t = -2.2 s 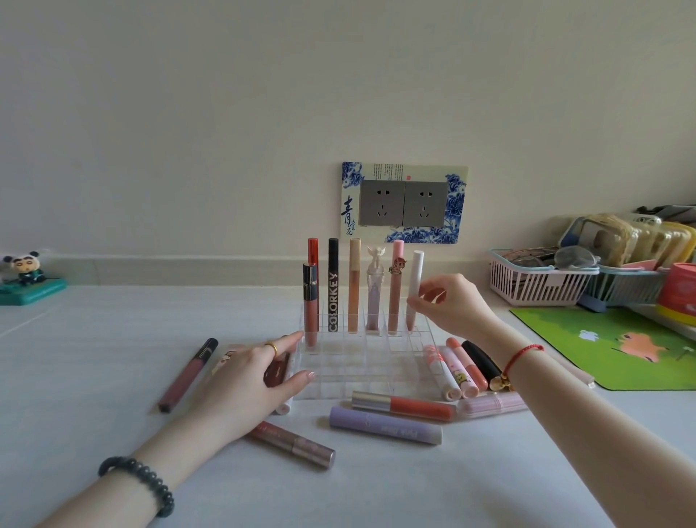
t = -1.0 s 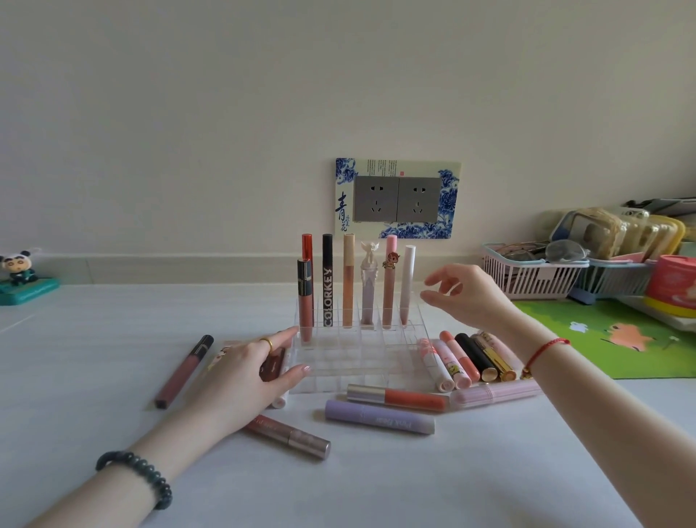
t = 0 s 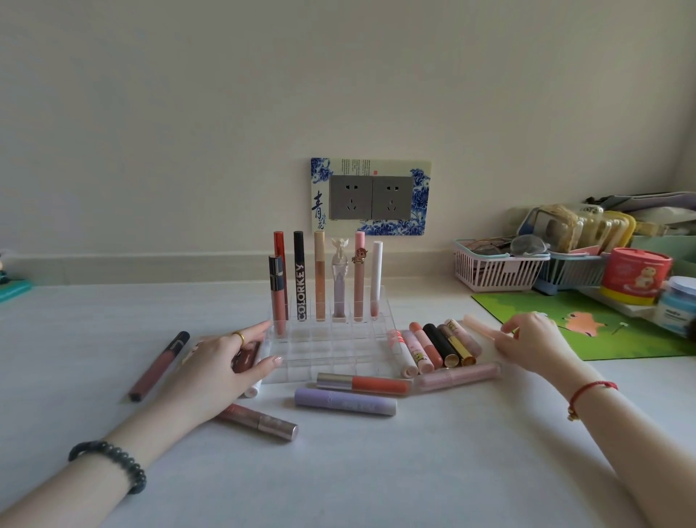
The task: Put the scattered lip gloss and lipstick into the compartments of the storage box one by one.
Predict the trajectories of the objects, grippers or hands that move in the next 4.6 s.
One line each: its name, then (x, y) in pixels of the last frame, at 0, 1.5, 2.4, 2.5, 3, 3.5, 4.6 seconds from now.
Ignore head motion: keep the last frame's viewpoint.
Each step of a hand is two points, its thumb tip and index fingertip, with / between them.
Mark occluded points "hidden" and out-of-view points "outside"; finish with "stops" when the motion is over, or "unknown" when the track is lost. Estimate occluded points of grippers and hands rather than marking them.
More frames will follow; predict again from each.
pale peach lip gloss tube: (498, 337) (308, 288) (271, 286) (296, 269) (290, 291) (291, 295) (284, 296)
left hand: (281, 356)/(276, 317) (275, 335)/(268, 314) (274, 308)/(273, 298) (257, 303)/(254, 289) (210, 294)/(211, 286) (194, 291)/(196, 285) (240, 337)/(238, 308)
right hand: (503, 335)/(504, 327) (324, 303)/(318, 301) (280, 289)/(283, 272) (301, 271)/(302, 258) (297, 289)/(298, 273) (297, 293)/(301, 270) (278, 374)/(275, 373)

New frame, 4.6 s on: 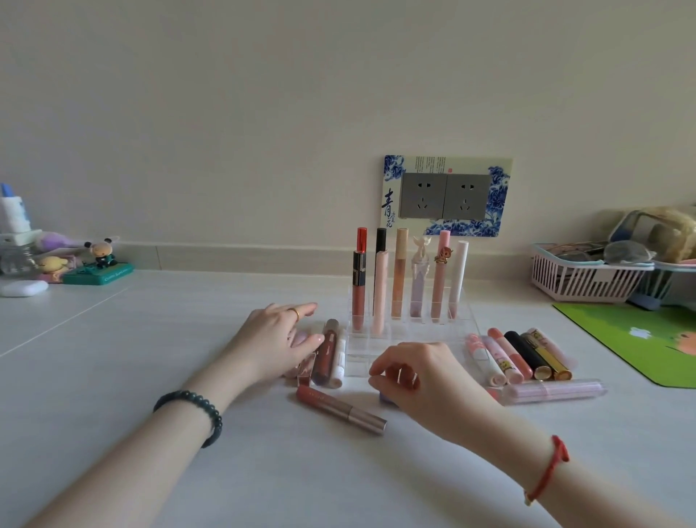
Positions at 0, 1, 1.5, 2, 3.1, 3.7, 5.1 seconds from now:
square silver lip gloss: (308, 364) (311, 352) (321, 303) (409, 311) (403, 287) stops
left hand: (325, 329)/(319, 301) (335, 322)/(312, 324) (319, 258)/(324, 252) (393, 269)/(401, 254) (359, 331)/(347, 311) (360, 334)/(349, 314) (356, 328)/(346, 308)
right hand: (368, 369)/(362, 368) (376, 360)/(369, 363) (379, 348)/(373, 328) (388, 327)/(397, 318) (399, 294)/(400, 276) (394, 295)/(399, 281) (403, 281)/(409, 272)

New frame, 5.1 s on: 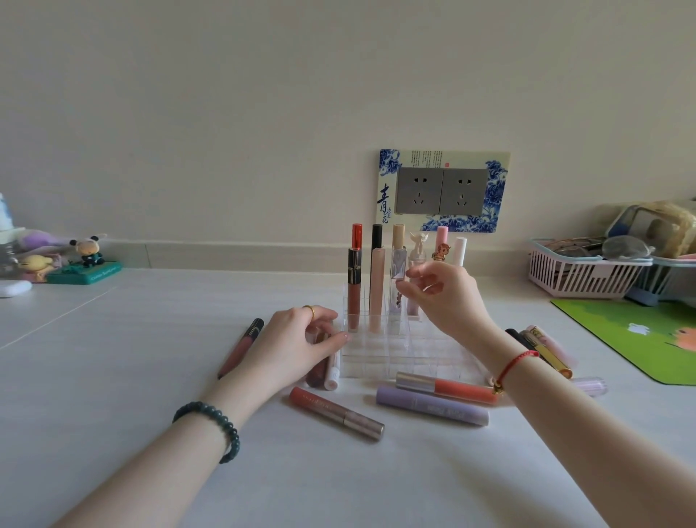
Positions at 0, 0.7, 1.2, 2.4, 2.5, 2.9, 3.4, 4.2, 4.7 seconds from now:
coral lip gloss with rose-metal cap: (337, 414) (345, 410) (368, 335) (355, 314) stops
frosted dark red lip gloss: (319, 365) (319, 365) (319, 365) (319, 365) (319, 365) (319, 365) (319, 365) (320, 334) (338, 289)
left hand: (351, 327)/(342, 306) (368, 432)/(362, 404) (383, 333)/(386, 330) (358, 312)/(356, 303) (358, 312)/(355, 302) (356, 312)/(353, 302) (307, 300)/(305, 297) (330, 288)/(310, 310) (331, 225)/(334, 246)
right hand: (400, 278)/(406, 269) (350, 411)/(362, 393) (363, 331)/(367, 313) (352, 314)/(352, 307) (351, 315)/(353, 307) (350, 316)/(354, 304) (377, 322)/(374, 314) (418, 306)/(408, 309) (370, 328)/(368, 301)

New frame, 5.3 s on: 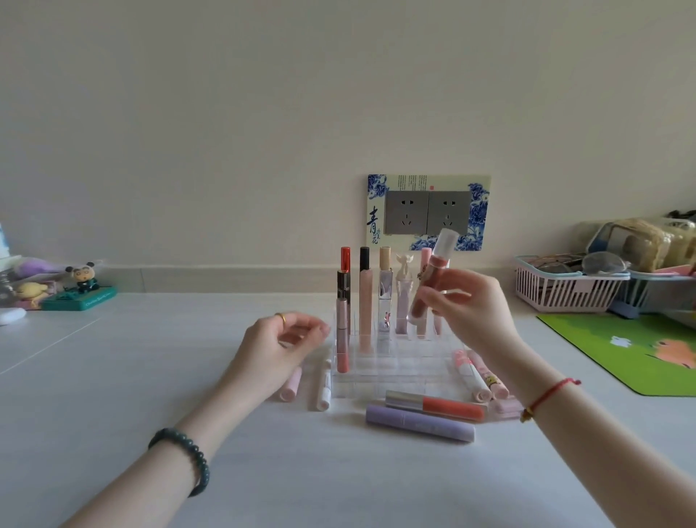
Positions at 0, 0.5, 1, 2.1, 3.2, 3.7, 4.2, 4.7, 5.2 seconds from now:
frosted dark red lip gloss: (432, 278) (405, 310) (404, 311) (411, 309) stops
translucent pink lip gloss: (507, 409) (507, 409) (507, 409) (548, 411) (471, 281) (429, 310) stops
left hand: (332, 320)/(326, 330) (341, 360)/(334, 344) (342, 362)/(333, 345) (339, 371)/(334, 354) (338, 372)/(335, 352) (338, 371)/(333, 349) (341, 370)/(333, 349) (340, 371)/(334, 350) (331, 360)/(326, 343)
right hand: (419, 291)/(417, 284) (403, 314)/(399, 313) (400, 311)/(400, 311) (515, 407)/(517, 395) (455, 279)/(458, 269) (415, 307)/(426, 304) (411, 310)/(423, 308) (413, 312)/(427, 307) (438, 298)/(452, 290)

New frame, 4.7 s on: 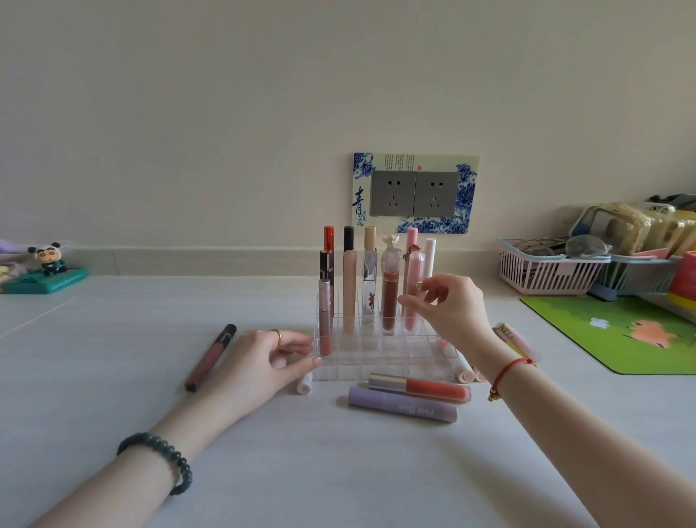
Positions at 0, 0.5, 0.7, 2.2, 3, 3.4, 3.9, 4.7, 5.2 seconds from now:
mauve lip gloss with black cap: (211, 357) (211, 357) hidden (377, 329) (447, 270) (441, 289) (438, 289) (440, 290) (426, 282)
left hand: (322, 354)/(316, 332) (313, 343)/(309, 326) (275, 313)/(279, 308) (378, 328)/(382, 312) (290, 277)/(293, 270) (304, 317)/(309, 313) (303, 322)/(308, 315) (302, 322)/(308, 315) (299, 310)/(305, 321)
right hand: (398, 293)/(412, 288) (424, 279)/(438, 271) (413, 348)/(418, 339) (368, 336)/(365, 317) (438, 268)/(437, 255) (432, 288)/(431, 278) (426, 289)/(427, 281) (428, 289)/(429, 283) (444, 271)/(455, 259)

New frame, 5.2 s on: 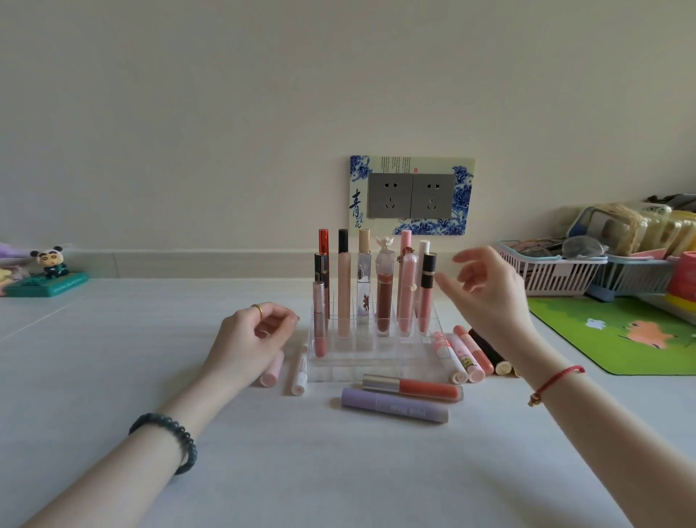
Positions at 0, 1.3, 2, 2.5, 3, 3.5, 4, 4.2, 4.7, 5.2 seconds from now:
orange lip gloss with silver cap: (412, 388) (353, 277) (343, 315) stops
lavender lip gloss tube: (395, 406) (395, 406) (395, 406) (393, 410) (370, 375) (376, 295) (372, 296) (371, 303) (366, 309) (366, 311)
left hand: (294, 312)/(299, 322) (367, 406)/(369, 388) (367, 409)/(369, 392) (366, 412)/(370, 392) (348, 360)/(353, 346) (294, 290)/(305, 285) (255, 297)/(265, 296) stops
right hand: (437, 273)/(448, 261) (348, 286)/(347, 286) (337, 312)/(342, 309) (338, 314)/(342, 309) (370, 369)/(361, 362) (370, 317)/(366, 302) (366, 307)/(364, 302) (364, 310)/(363, 305) (357, 319)/(361, 312) (357, 320)/(364, 315)

